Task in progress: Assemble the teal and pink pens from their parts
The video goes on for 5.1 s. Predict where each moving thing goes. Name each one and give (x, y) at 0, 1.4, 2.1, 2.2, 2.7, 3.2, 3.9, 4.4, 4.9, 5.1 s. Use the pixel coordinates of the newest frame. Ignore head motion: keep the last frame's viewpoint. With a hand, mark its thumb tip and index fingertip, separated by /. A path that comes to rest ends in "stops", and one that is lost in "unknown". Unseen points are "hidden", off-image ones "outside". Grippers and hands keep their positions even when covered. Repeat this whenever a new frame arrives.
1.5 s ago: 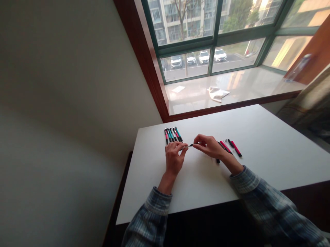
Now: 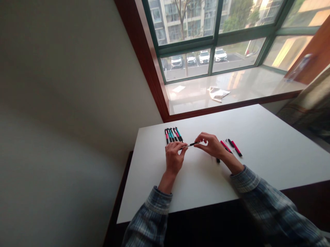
white pen with black grip: (188, 146) (184, 133) (179, 137) stops
black pen grip section: hidden hidden (212, 148) (212, 148) (212, 147) (198, 152) (187, 147) stops
small pen tip cone: hidden hidden hidden hidden hidden hidden hidden hidden (209, 140) (199, 143)
left hand: (188, 147)/(189, 145) (168, 143)/(169, 141) (173, 145)/(176, 142) (174, 145)/(177, 142) (176, 146)/(179, 144) (193, 151)/(191, 143) (189, 149)/(189, 146) stops
right hand: (194, 145)/(196, 144) (190, 138)/(188, 135) (206, 141)/(203, 136) (214, 145)/(209, 138) (214, 153)/(208, 143) (201, 156)/(195, 146) (213, 144)/(214, 146) (211, 145)/(211, 147) (207, 141)/(208, 142) (201, 143)/(200, 141)

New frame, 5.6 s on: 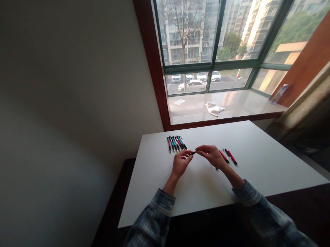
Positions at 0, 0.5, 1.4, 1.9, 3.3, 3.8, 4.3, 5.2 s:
teal pen barrel: (217, 168) hidden hidden hidden (206, 160) (198, 162) (195, 158) (195, 159)
right hand: (197, 151)/(195, 151) (198, 151)/(196, 152) (198, 152)/(199, 157) (198, 155)/(200, 158) (207, 169)/(202, 148) (203, 168)/(201, 150) (213, 158)/(213, 159) (200, 152)/(196, 150)

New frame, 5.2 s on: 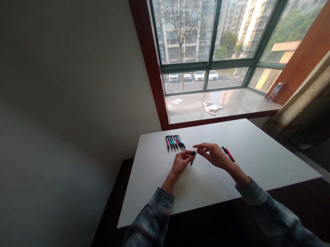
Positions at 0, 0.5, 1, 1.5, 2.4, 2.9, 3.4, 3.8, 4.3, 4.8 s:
teal pen barrel: (193, 157) (193, 157) (193, 157) (193, 156) (193, 157) (193, 158) (194, 158) (194, 158) (191, 156) (182, 149)
black pen grip section: (192, 154) (192, 153) (192, 153) (192, 154) (192, 152) (193, 153) (194, 154) (194, 153) (206, 133) (198, 142)
thin ink refill: (209, 163) (202, 159) (204, 140) (196, 147) (196, 144) (199, 146) (199, 147) (200, 145) (194, 143) (192, 143)
left hand: (197, 157)/(195, 153) (195, 156)/(194, 152) (196, 156)/(194, 153) (197, 157)/(195, 153) (195, 156)/(194, 152) (197, 157)/(195, 153) (197, 158)/(195, 153) (198, 157)/(196, 153) (193, 154)/(192, 150) (182, 151)/(185, 148)
right hand: (199, 150)/(195, 148) (209, 161)/(210, 163) (203, 148)/(202, 146) (198, 147)/(197, 146) (208, 147)/(207, 148) (205, 140)/(205, 140) (200, 142)/(200, 142) (194, 154)/(194, 152) (210, 133)/(208, 130) (199, 142)/(200, 140)

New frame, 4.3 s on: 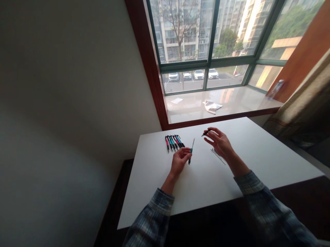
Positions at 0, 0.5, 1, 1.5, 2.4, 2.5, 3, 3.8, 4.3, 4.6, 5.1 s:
teal pen barrel: (190, 156) (181, 149) (181, 150) (182, 150) (185, 150) (186, 150) (186, 151) (187, 151) (188, 150) (188, 150) (186, 154)
black pen grip section: (205, 132) (198, 142) (197, 142) (195, 144) (191, 148) (192, 149) (192, 149) (193, 150) (193, 149) (193, 149) (193, 152)
left hand: (192, 154)/(191, 150) (182, 151)/(184, 148) (182, 151)/(184, 148) (182, 152)/(185, 148) (185, 152)/(188, 149) (185, 152)/(189, 149) (186, 152)/(189, 150) (187, 152)/(190, 150) (187, 152)/(190, 150) (187, 152)/(190, 150) (188, 154)/(191, 153)
right hand: (209, 133)/(207, 129) (199, 142)/(200, 139) (200, 143)/(200, 136) (199, 144)/(198, 140) (195, 148)/(194, 148) (195, 147)/(196, 152) (195, 148)/(195, 151) (194, 150)/(196, 151) (194, 151)/(196, 150) (195, 150)/(196, 148) (195, 149)/(197, 153)

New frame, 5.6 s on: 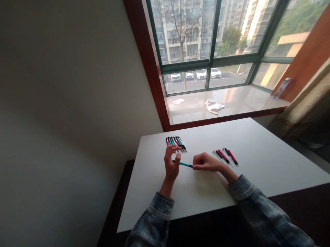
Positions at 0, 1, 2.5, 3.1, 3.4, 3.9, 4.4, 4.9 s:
teal pen barrel: (184, 164) (184, 142) stops
black pen grip section: (191, 166) (186, 147) stops
black pen grip section: (219, 154) hidden (190, 153) (192, 156) (193, 157) stops
small pen tip cone: hidden hidden hidden (200, 153) (198, 155) (198, 157) (198, 158) (199, 161)
left hand: (178, 153)/(181, 150) (180, 153)/(182, 149) (192, 155)/(191, 154) (193, 157)/(193, 155) (194, 158)/(195, 156) (195, 159)/(196, 157) (196, 159)/(197, 158) (198, 160)/(195, 156)
right hand: (193, 167)/(195, 168) (198, 150)/(194, 147) (212, 151)/(209, 149) (202, 153)/(201, 151) (199, 155)/(197, 153) (199, 154)/(200, 160) (198, 159)/(198, 160) (199, 156)/(203, 171)

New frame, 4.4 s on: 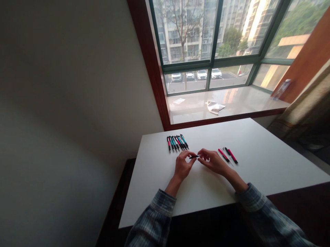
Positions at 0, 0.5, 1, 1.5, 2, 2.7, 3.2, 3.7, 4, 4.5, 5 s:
black pen grip section: (194, 157) (195, 157) (192, 154) (191, 155) (194, 156) (191, 152) (193, 154) (194, 155) (194, 155) (189, 150) (196, 155)
pink pen barrel: (224, 155) (224, 155) (224, 155) (223, 154) (202, 162) (196, 159) (197, 161) (196, 161) (197, 161) (195, 157) (199, 163)
thin ink refill: (219, 159) (219, 159) (219, 159) (219, 159) (217, 159) (215, 159) (212, 148) (203, 144) (201, 146) (192, 147) (202, 152)
left hand: (197, 157)/(197, 156) (198, 159)/(196, 155) (193, 154)/(191, 151) (194, 155)/(193, 151) (199, 158)/(198, 155) (196, 155)/(195, 152) (198, 157)/(196, 154) (199, 157)/(198, 155) (199, 158)/(198, 155) (194, 153)/(193, 149) (200, 159)/(200, 156)
right hand: (199, 158)/(199, 158) (199, 155)/(203, 169) (213, 156)/(215, 160) (221, 152)/(224, 153) (199, 158)/(199, 159) (224, 163)/(224, 165) (217, 155)/(213, 152) (199, 150)/(199, 151) (197, 151)/(196, 152) (220, 155)/(220, 155) (209, 155)/(208, 154)

